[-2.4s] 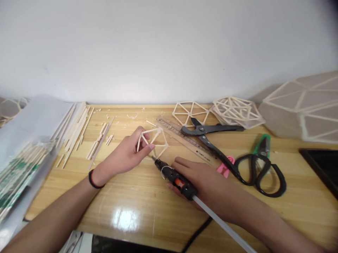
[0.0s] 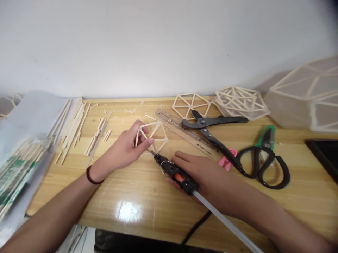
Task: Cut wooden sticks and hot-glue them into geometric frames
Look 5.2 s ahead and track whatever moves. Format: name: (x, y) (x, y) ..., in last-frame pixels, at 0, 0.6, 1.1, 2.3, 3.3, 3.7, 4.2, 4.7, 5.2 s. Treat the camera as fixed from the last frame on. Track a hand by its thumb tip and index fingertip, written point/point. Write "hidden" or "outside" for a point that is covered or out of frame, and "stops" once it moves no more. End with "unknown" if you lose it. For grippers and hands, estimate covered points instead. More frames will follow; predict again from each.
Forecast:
right hand: (182, 179)/(177, 179) (177, 179)/(176, 179) (180, 180)/(176, 178) (174, 174)/(178, 178) (174, 174)/(178, 175) (172, 173)/(179, 176) (172, 174)/(179, 176) (177, 177)/(178, 178) (183, 181)/(176, 180)

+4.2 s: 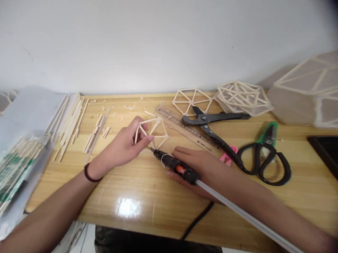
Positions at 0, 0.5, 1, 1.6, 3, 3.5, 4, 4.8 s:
black hot glue gun: (176, 167) (176, 170) (175, 173) (176, 175) (177, 176) (176, 174) stops
right hand: (172, 171)/(179, 173) (177, 174)/(177, 175) (183, 178)/(176, 176) (183, 178)/(174, 175) (184, 178)/(176, 176) (185, 180)/(175, 176) (180, 177)/(173, 175) (178, 175)/(174, 175)

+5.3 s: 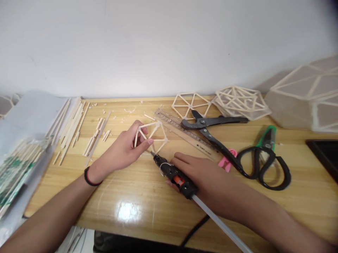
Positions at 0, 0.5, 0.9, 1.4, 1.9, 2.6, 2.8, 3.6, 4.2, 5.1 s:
right hand: (177, 180)/(174, 180) (179, 180)/(175, 181) (183, 182)/(176, 181) stops

